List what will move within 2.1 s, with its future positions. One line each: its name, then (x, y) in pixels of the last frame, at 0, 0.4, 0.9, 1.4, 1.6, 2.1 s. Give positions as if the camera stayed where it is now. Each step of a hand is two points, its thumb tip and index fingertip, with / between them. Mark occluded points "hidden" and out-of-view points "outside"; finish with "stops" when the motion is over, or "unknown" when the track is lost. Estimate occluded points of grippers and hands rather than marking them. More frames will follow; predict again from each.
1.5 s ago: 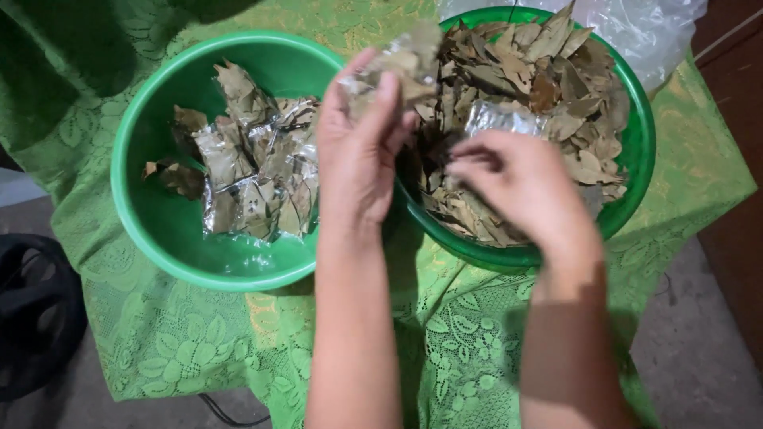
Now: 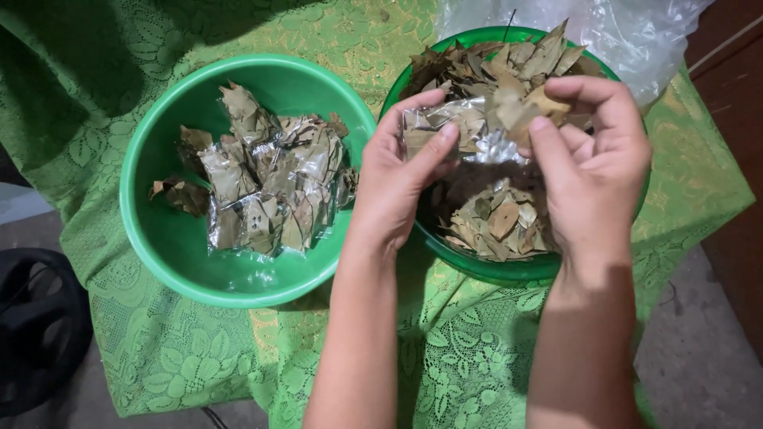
small clear plastic packet of bay leaves: (451, 129) (456, 134) (457, 137) (463, 138) (460, 137) (455, 142)
yellowish dried bay leaf: (527, 108) (520, 106) (501, 122) (512, 129) (500, 124) (480, 130)
left hand: (458, 135)/(441, 97) (467, 142)/(453, 103) (468, 145)/(459, 107) (478, 149)/(467, 109) (478, 151)/(467, 106) (481, 155)/(477, 113)
right hand: (537, 123)/(552, 91) (520, 129)/(538, 100) (501, 145)/(521, 121) (485, 146)/(523, 106) (488, 140)/(521, 98) (487, 147)/(515, 86)

